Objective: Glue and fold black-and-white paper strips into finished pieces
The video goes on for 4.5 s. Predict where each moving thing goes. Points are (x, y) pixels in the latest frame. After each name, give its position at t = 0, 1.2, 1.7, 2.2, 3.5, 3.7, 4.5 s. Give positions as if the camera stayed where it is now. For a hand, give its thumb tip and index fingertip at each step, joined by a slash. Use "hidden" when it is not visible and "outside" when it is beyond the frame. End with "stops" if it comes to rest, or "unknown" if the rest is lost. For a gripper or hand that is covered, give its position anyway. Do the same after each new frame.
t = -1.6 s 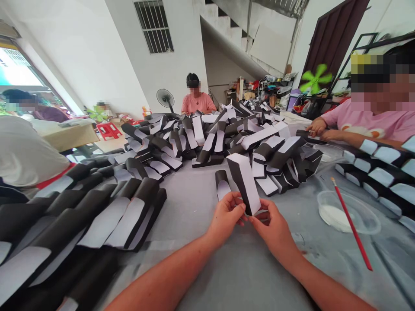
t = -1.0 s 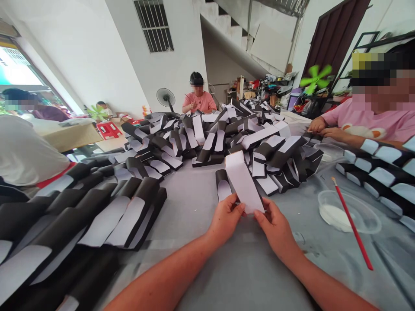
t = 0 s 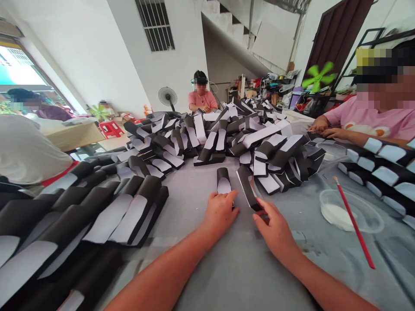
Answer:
black-and-white folded paper piece: (224, 182) (247, 182) (252, 183) (260, 183) (246, 177) (239, 175) (235, 178)
left hand: (236, 209)/(238, 195) (249, 210)/(248, 215) (254, 218)/(256, 215) (253, 219)/(255, 206) (250, 202)/(246, 190) (243, 196)/(242, 188) (236, 193)/(240, 190)
right hand: (256, 214)/(253, 198) (255, 213)/(248, 205) (260, 213)/(254, 199) (257, 212)/(256, 197) (252, 223)/(245, 200) (251, 223)/(244, 203) (250, 224)/(239, 205)

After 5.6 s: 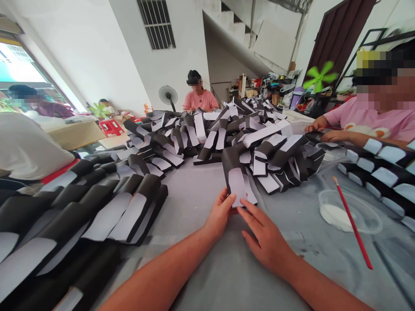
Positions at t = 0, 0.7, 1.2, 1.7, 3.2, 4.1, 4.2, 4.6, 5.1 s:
black-and-white folded paper piece: (234, 177) (229, 190) stops
left hand: (238, 193)/(240, 189) (238, 194)/(240, 191) (225, 189)/(239, 194) (222, 188)/(239, 194) (215, 181)/(233, 189) stops
right hand: (248, 229)/(236, 206) (247, 228)/(233, 224) (245, 232)/(232, 224) (245, 233)/(231, 224) (245, 233)/(231, 221) (244, 237)/(230, 229) (244, 238)/(231, 230) (244, 240)/(230, 233) (245, 242)/(231, 234)

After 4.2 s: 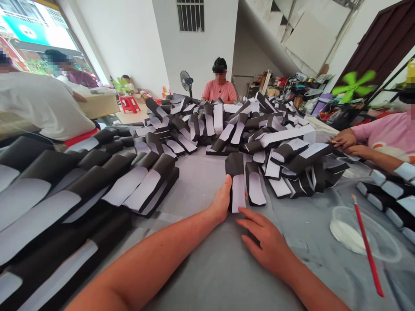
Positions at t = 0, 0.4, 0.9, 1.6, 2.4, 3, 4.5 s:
red glue brush: (368, 246) (368, 246) (368, 246) (368, 246) (368, 246) (368, 246) outside
right hand: (248, 234)/(235, 222) (247, 235)/(234, 225) (247, 237)/(235, 227) (247, 236)/(234, 229) (248, 236)/(236, 228) (371, 227)/(361, 217) outside

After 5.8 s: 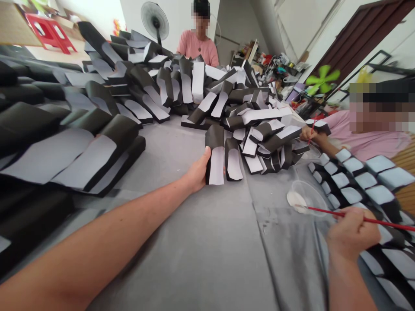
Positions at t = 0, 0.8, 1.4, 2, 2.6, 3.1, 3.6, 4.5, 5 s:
red glue brush: (357, 217) (357, 217) (355, 217) (347, 212) (337, 206) (329, 203) (241, 198) (241, 188) (241, 191)
left hand: (209, 145)/(223, 156) (209, 146)/(223, 156) (209, 146)/(224, 155) (207, 147)/(224, 157) (215, 148)/(222, 156) (213, 151)/(222, 158) (222, 157)/(220, 157) (224, 162)/(216, 155) (220, 157)/(214, 152)

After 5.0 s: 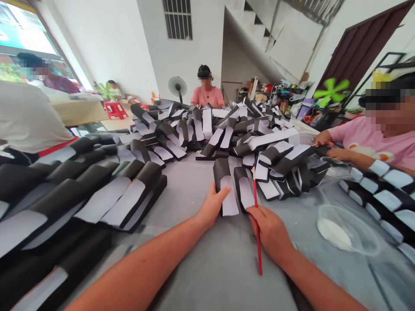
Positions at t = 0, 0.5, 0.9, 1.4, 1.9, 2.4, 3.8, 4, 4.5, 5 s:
black-and-white folded paper piece: (244, 188) (247, 190) (250, 190) (242, 185) (214, 175) (212, 178) (218, 180) (218, 181) (220, 184) (228, 196)
black-and-white folded paper piece: (226, 187) (228, 192) (230, 196) (240, 210) (240, 210) (238, 197) (246, 186) (246, 186) (244, 186) (242, 185)
red glue brush: (257, 221) (263, 217) (264, 218) (264, 219) (257, 226) (254, 229) (265, 219) (265, 218) (266, 219) (269, 216)
left hand: (231, 185)/(226, 181) (231, 192)/(216, 173) (233, 196)/(226, 179) (237, 190)/(227, 177) (214, 183)/(210, 170) (214, 184)/(210, 173) (220, 186)/(216, 177) (219, 186)/(217, 178) (220, 194)/(217, 175) (231, 196)/(220, 175)
right hand: (254, 214)/(246, 212) (260, 214)/(250, 210) (261, 214)/(251, 211) (260, 221)/(249, 217) (255, 224)/(243, 219) (248, 223)/(241, 221) (260, 219)/(250, 215) (261, 219)/(251, 215) (258, 218)/(251, 212) (257, 217)/(252, 210)

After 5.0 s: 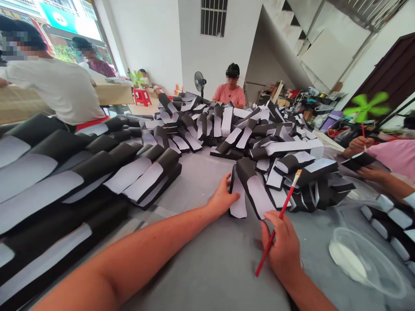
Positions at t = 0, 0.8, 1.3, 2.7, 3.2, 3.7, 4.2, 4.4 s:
black-and-white folded paper piece: (237, 195) (240, 208) (240, 208) hidden (251, 192) (254, 191) (251, 190) (250, 190)
black-and-white folded paper piece: (255, 187) (241, 177) (224, 171) (254, 190) (235, 185) stops
red glue brush: (278, 224) (268, 228) (254, 237) (270, 230) (270, 229) (275, 220) (265, 217) (261, 220)
left hand: (241, 196)/(232, 174) (240, 185)/(230, 167) (222, 180)/(223, 167) (247, 191)/(242, 176) (241, 186)/(237, 179) (239, 183)/(234, 179) (238, 186)/(232, 177) (237, 188)/(233, 177)
right hand: (265, 222)/(262, 214) (258, 231)/(251, 220) (250, 231)/(239, 224) (263, 230)/(252, 225) (262, 227)/(253, 216) (256, 218)/(261, 207) (256, 212)/(255, 212) (254, 216)/(250, 216)

